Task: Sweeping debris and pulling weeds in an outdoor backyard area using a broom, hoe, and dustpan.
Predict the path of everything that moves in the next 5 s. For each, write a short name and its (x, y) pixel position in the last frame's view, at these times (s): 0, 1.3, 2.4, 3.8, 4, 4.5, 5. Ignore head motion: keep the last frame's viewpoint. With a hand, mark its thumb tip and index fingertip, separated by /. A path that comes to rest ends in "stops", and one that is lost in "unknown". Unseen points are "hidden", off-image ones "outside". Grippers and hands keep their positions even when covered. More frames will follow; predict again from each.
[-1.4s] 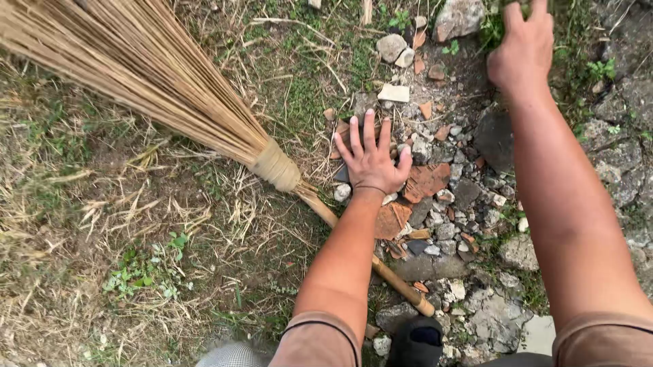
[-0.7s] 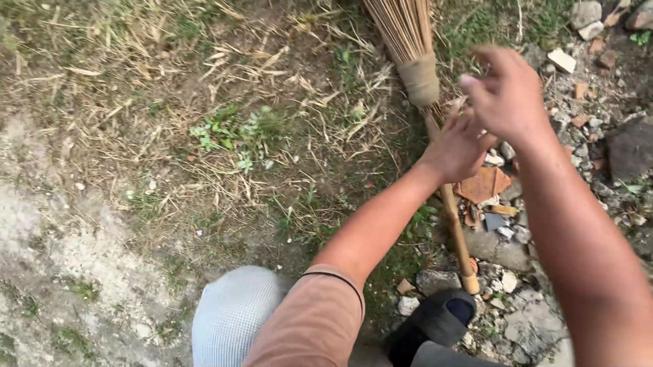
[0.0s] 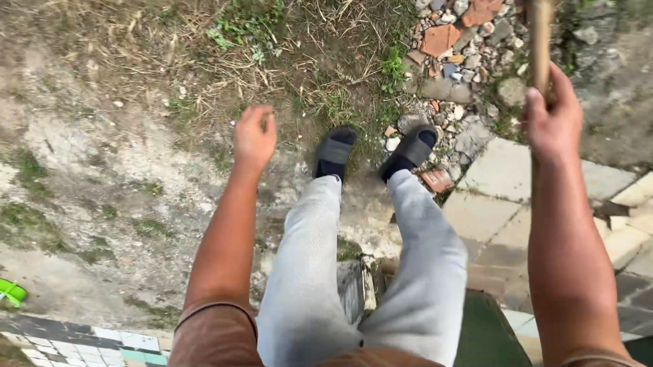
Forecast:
straw broom with wooden handle: (541, 31) (402, 285) (239, 277) (419, 234) (423, 178) (312, 257) outside
left hand: (270, 117)/(270, 109) outside outside outside outside outside (18, 206)/(33, 178)
right hand: (530, 91)/(546, 68) (356, 326)/(368, 316) (185, 339)/(210, 317) (358, 309)/(396, 289) (369, 247)/(388, 228) outside/(351, 342) (637, 317)/outside

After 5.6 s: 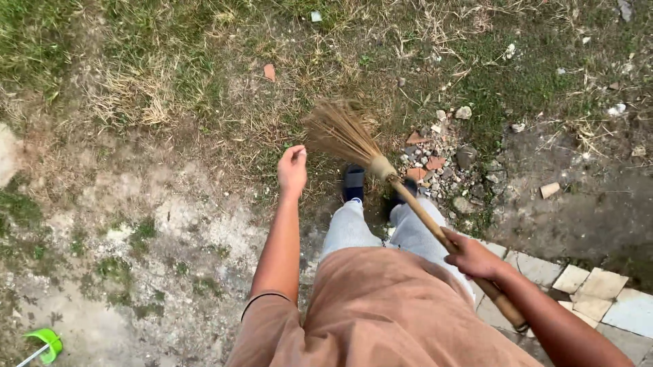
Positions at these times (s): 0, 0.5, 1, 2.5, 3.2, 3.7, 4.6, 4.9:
straw broom with wooden handle: (384, 169) (579, 21) (402, 145) (394, 228) (330, 288) (272, 282) (279, 353) (196, 294)
left hand: (304, 151)/(304, 147) (329, 171)/(326, 167) (343, 194)/(340, 192) (237, 331)/(237, 323) (171, 324)/(171, 318) (136, 296)/(140, 289) (79, 303)/(84, 297) (47, 280)/(53, 274)
right hand: (443, 259)/(440, 228) (560, 107)/(562, 91) (497, 193)/(473, 169) (406, 298)/(417, 272) outside/(350, 338) (258, 337)/(277, 314) (248, 366)/(255, 364) (168, 339)/(182, 326)

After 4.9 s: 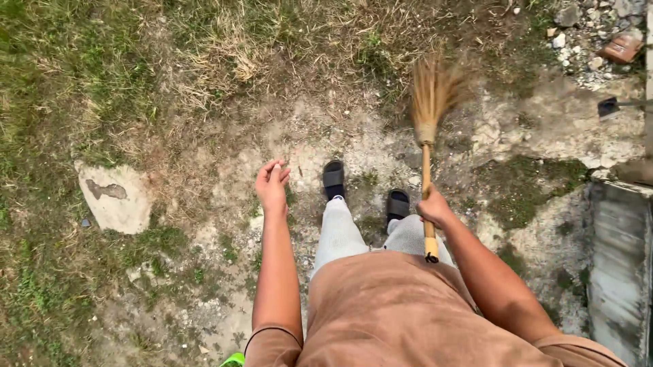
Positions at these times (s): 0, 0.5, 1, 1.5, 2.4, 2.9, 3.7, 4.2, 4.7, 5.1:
straw broom with wooden handle: (425, 137) (374, 129) (441, 174) (430, 150) (418, 119) (433, 46) outside (398, 55) outside (364, 42)
left hand: (276, 163)/(277, 158) (232, 136)/(233, 129) (241, 116)/(244, 111) (255, 90)/(258, 84) (230, 96)/(234, 90) (209, 117)/(210, 112) (289, 56)/(289, 51) (274, 79)/(273, 73) (271, 80)/(269, 75) (250, 104)/(249, 99)
right hand: (421, 205)/(424, 190) (401, 225)/(412, 194) (419, 236)/(427, 223) (419, 250)/(438, 224) (412, 224)/(432, 194) (437, 111)/(436, 106) (514, 25)/(521, 8) (483, 112)/(466, 90) outside (447, 74)/(424, 57)

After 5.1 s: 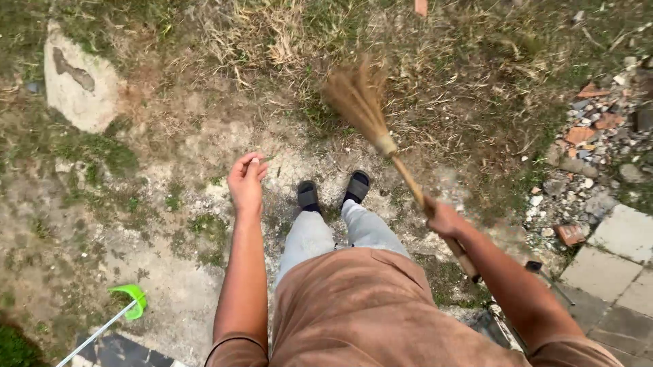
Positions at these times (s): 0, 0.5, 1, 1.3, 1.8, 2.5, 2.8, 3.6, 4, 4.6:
straw broom with wooden handle: (387, 146) (525, 78) (463, 66) (473, 22) outside (408, 7) (385, 52) (346, 74) outside (301, 27)
left hand: (255, 162)/(256, 155) (299, 127)/(301, 119) (327, 59)/(327, 53) (332, 24)/(333, 17) (325, 132)/(321, 127) (363, 143)/(356, 139) (332, 160)/(327, 156) (314, 214)/(309, 211) (324, 222)/(318, 220) (306, 160)/(301, 160)
right hand: (430, 222)/(424, 193) (528, 191)/(542, 159) (518, 150)/(510, 121) (569, 126)/(559, 90) outside (466, 14)/(455, 1) (456, 33)/(430, 29) (406, 52)/(379, 47) outside outside

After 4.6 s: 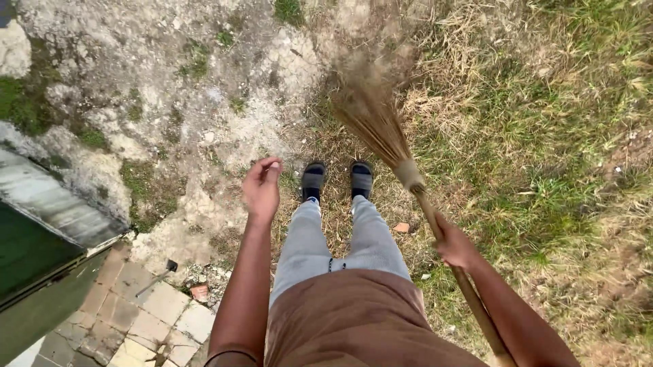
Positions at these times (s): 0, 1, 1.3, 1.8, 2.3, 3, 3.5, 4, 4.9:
straw broom with wooden handle: (410, 176) (397, 151) (317, 228) (312, 248) (269, 307) (307, 234) (220, 308) (296, 219) (233, 174)
left hand: (275, 164)/(277, 157) (233, 243)/(233, 236) (221, 291)/(220, 285) outside outside outside outside (223, 362)/(221, 357) (114, 311)/(114, 303)
right hand: (433, 247)/(435, 210) (431, 211)/(429, 181) (371, 272)/(355, 241) (344, 273)/(338, 255) (316, 334)/(307, 309) (342, 266)/(339, 244) (262, 319)/(246, 300) (329, 254)/(326, 228) (259, 204)/(262, 185)

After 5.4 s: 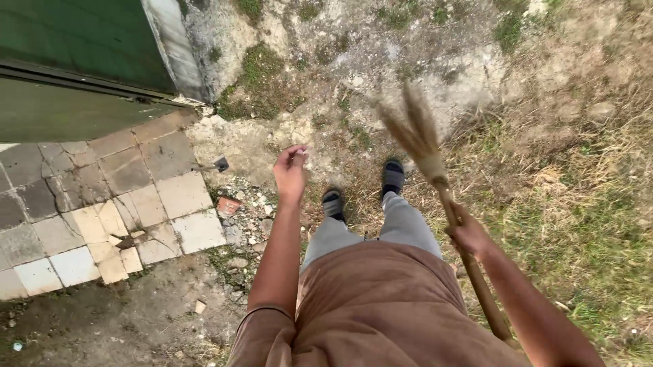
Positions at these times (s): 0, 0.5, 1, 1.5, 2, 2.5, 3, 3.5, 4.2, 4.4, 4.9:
straw broom with wooden handle: (434, 169) (398, 198) (407, 186) (196, 180) (87, 152) (89, 99) (89, 89) (112, 93) stops
small hoe with metal handle: (207, 168) (207, 168) (207, 168) (207, 168) (207, 168) (207, 168) (207, 168) (212, 166) (221, 167) (256, 170) (320, 145)
left hand: (300, 152)/(302, 147) (216, 200)/(218, 195) (216, 217)/(216, 211) (199, 235)/(170, 213) (78, 169)/(62, 160) (66, 96)/(62, 92) (59, 86)/(56, 86) (106, 153)/(102, 145) (184, 173)/(184, 171) (221, 167)/(222, 166) (320, 143)/(328, 149)
right hand: (445, 231)/(450, 203) (402, 239)/(403, 220) (406, 240)/(414, 215) (204, 221)/(199, 204) (96, 165)/(93, 158) (196, 141)/(201, 138) (206, 156)/(213, 150) (202, 173)/(205, 168) (214, 178)/(219, 174) (251, 171)/(255, 171) (338, 166)/(334, 166)

